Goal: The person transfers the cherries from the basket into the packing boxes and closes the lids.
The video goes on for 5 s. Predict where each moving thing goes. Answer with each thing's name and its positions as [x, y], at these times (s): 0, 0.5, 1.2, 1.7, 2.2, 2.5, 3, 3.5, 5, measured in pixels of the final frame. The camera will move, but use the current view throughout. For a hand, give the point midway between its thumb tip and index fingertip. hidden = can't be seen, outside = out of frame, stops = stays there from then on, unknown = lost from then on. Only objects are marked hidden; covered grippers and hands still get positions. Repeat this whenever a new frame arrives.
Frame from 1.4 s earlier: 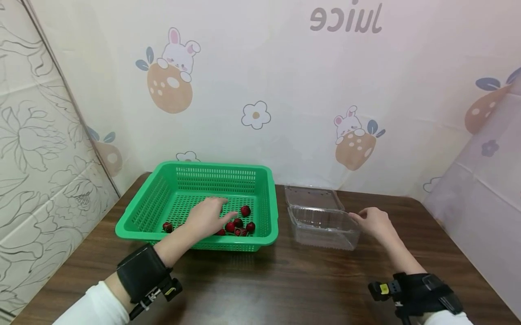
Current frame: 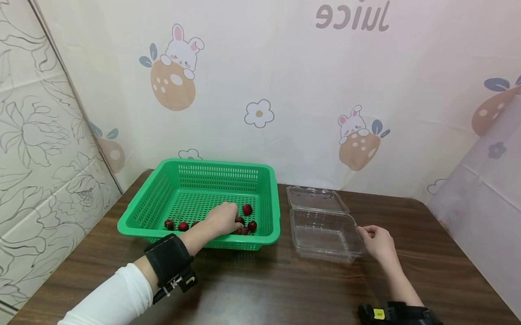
pair of red cherries: hidden hidden [238, 229] [239, 230] [239, 225] [246, 220] [273, 218] [298, 224] [319, 249]
left hand: [246, 229] [244, 230] [239, 225] [241, 220] [243, 214] [249, 210] [274, 207] [302, 214] [320, 248]

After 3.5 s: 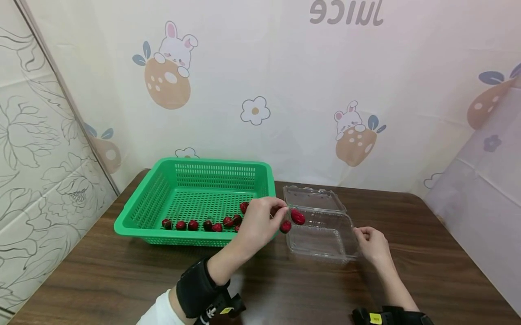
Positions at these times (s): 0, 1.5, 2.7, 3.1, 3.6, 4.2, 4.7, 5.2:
clear plastic clamshell box: [318, 224] [318, 224] [317, 224] [317, 224] [319, 227] [317, 233] [313, 234] [313, 235]
pair of red cherries: [291, 222] [313, 246] [311, 250] [300, 252] stops
left hand: [297, 211] [317, 245] [319, 245] [314, 234] [274, 215] [243, 219] [243, 222] [240, 218]
right hand: [367, 232] [367, 232] [364, 231] [361, 232] [361, 236] [359, 242] [354, 244] [354, 245]

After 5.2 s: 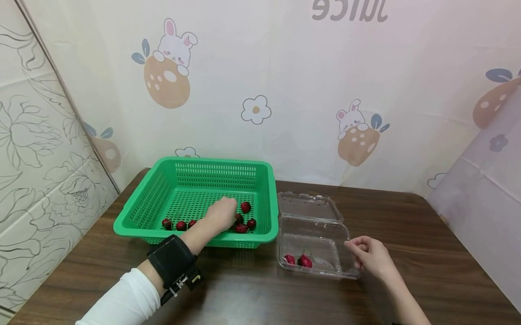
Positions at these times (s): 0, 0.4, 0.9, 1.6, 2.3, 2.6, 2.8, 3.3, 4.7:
pair of red cherries: [230, 226] [233, 224] [237, 221] [252, 215] [287, 221] [299, 228] [304, 230] [310, 233] [294, 235]
left hand: [241, 219] [236, 212] [239, 215] [258, 211] [291, 227] [305, 235] [310, 237] [319, 241] [314, 252]

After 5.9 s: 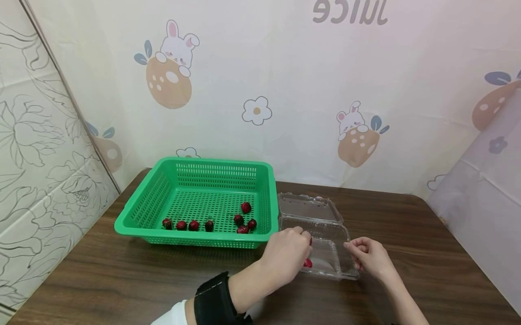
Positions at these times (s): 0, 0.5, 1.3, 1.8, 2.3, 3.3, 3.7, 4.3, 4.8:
pair of cherries, one red and one dark: [202, 226] [202, 226] [202, 226] [202, 226] hidden hidden [213, 212] [219, 203] [237, 203]
left hand: [317, 249] [289, 228] [237, 213] [225, 222] [222, 226] [220, 221] [220, 220] [230, 209] [249, 207]

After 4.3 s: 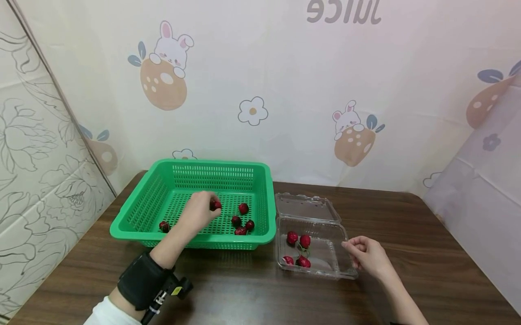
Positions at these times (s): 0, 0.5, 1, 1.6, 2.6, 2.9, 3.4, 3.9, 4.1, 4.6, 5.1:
pair of cherries, one red and one dark: [215, 205] [233, 205] [261, 211] [302, 231] [320, 249] [319, 253] [318, 258] [319, 261] [317, 262] [314, 255] [314, 255]
left hand: [227, 211] [246, 208] [273, 214] [316, 234] [333, 253] [331, 258] [329, 264] [328, 265] [329, 264] [332, 257] [325, 243]

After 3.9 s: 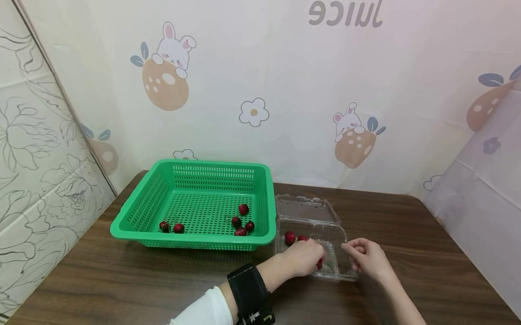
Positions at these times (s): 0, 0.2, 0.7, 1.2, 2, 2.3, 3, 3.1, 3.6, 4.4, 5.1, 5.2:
left hand: [327, 267] [329, 266] [332, 258] [325, 244] [286, 217] [273, 211] [249, 216] [246, 218] [245, 224] [244, 222] [243, 218] [243, 217]

